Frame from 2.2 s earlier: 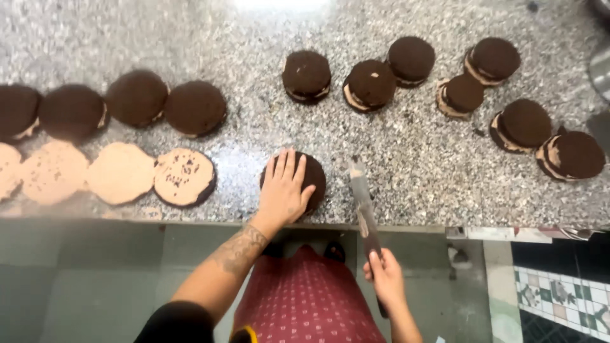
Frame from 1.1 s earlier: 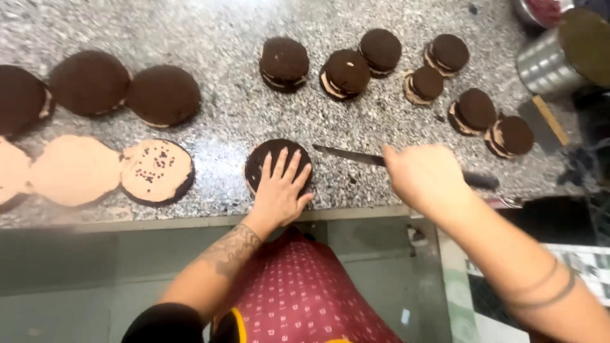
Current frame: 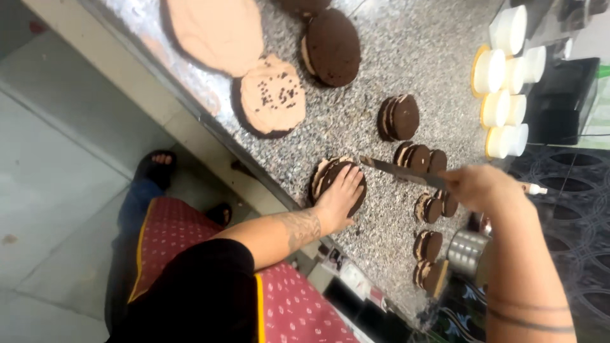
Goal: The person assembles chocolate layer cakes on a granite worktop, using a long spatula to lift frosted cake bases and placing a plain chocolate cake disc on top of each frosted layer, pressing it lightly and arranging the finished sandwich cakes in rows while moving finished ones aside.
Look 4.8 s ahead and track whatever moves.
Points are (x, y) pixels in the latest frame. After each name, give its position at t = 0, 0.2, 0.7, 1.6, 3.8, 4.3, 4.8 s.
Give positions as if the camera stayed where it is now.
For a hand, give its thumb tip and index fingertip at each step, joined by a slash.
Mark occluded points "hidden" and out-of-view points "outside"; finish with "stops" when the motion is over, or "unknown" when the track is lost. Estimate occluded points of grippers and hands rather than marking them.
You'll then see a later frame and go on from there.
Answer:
long metal spatula: (424, 178) (415, 169) (382, 184) (352, 267) hidden hidden (356, 241)
left hand: (351, 223)/(360, 184) (356, 226)/(361, 185) (364, 272)/(346, 260) (332, 265)/(330, 259) (353, 231)/(356, 210) (352, 222)/(364, 191) (318, 262)/(312, 246)
right hand: (452, 185)/(437, 176) (439, 172)/(419, 164) (396, 196)/(393, 194) (322, 287)/(342, 281) unknown

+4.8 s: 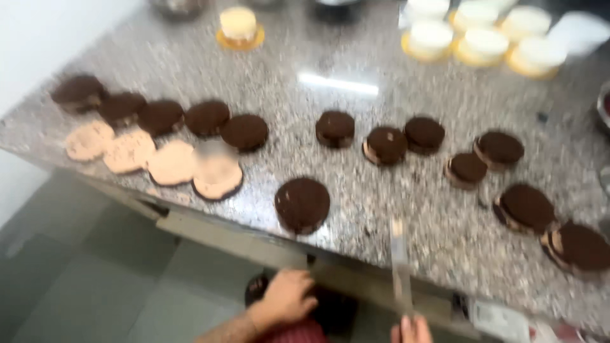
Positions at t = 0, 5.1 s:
long metal spatula: (402, 281) (144, 319)
chocolate sandwich cake with cream specks: (302, 205) (214, 273)
right hand: (406, 320)/(403, 315) (119, 328)/(134, 326)

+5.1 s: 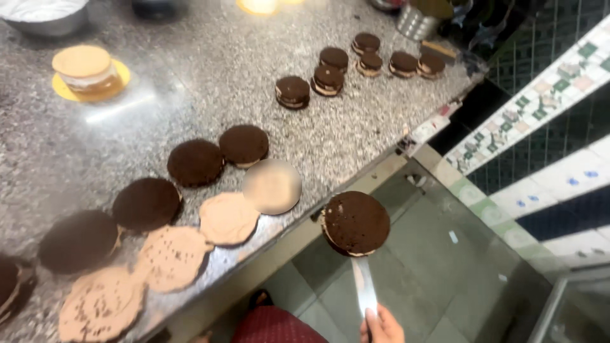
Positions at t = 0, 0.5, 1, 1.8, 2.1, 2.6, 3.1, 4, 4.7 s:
long metal spatula: (366, 291) (363, 221) (360, 163) (365, 169) (379, 206) (393, 189) (340, 172) (307, 155) (336, 209)
chocolate sandwich cake with cream specks: (356, 223) (342, 170) (331, 123) (336, 122) (343, 118) stops
chocolate cake top layer: (244, 145) (244, 145) (244, 145) (244, 145) (244, 145) (244, 145) (244, 145) (261, 130) (285, 180)

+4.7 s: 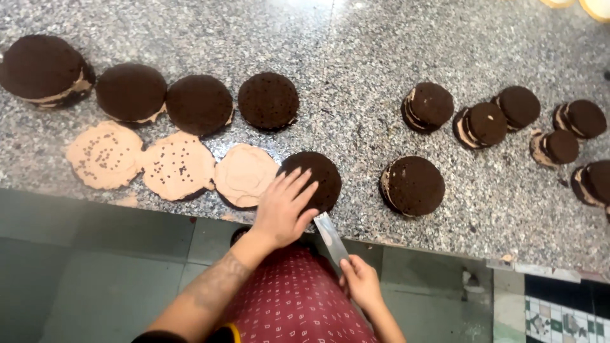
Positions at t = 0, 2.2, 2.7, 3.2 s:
long metal spatula: (335, 246) hidden hidden (338, 214)
chocolate cake top layer: (310, 182) (325, 167) (326, 167) (321, 157)
left hand: (313, 211)/(311, 183) (344, 200)/(340, 166) (345, 197)/(341, 166) (346, 186)/(340, 154)

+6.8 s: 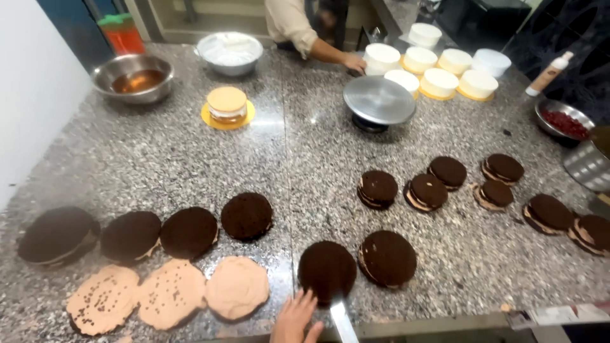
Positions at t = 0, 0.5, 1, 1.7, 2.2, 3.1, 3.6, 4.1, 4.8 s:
long metal spatula: hidden hidden hidden (343, 340) (314, 292) (280, 331) outside outside outside
chocolate cake top layer: hidden (316, 278) (310, 308) (321, 272) (316, 208) stops
chocolate cake top layer: (247, 216) (247, 216) (247, 216) (247, 216) (247, 216) (207, 287) (229, 296) (232, 302) (239, 302)
left hand: (321, 329)/(313, 302) (334, 305)/(329, 273) (340, 314)/(338, 283) (323, 302)/(315, 271) outside outside/(193, 342) (223, 324)/(225, 328) (214, 330)/(208, 333) (259, 319)/(255, 287)

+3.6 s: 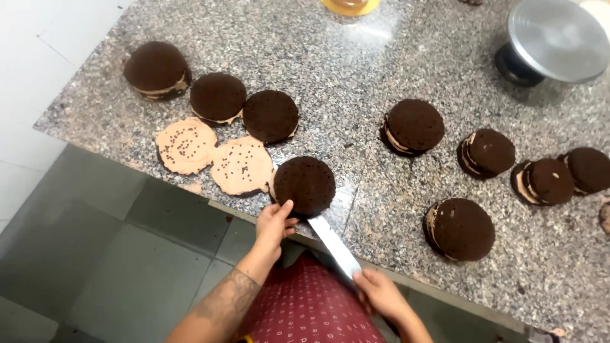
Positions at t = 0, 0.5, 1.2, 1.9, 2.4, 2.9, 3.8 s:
long metal spatula: (339, 252) (362, 274) (344, 266) (363, 293) (343, 264) (359, 216) (230, 172)
chocolate cake top layer: (304, 186) (303, 187) (306, 190) (301, 194) (308, 203) (338, 203) (338, 203)
left hand: (288, 202)/(287, 204) (280, 202)/(273, 201) (322, 217)/(329, 188) (322, 213)/(328, 183) (326, 217)/(335, 191) (191, 194)/(176, 172) (118, 263)/(106, 254)
right hand: (356, 274)/(359, 288) (388, 312)/(391, 327) (360, 297)/(360, 307) (377, 328)/outside (352, 318)/(353, 296) (377, 255)/(375, 232) (244, 172)/(241, 171)

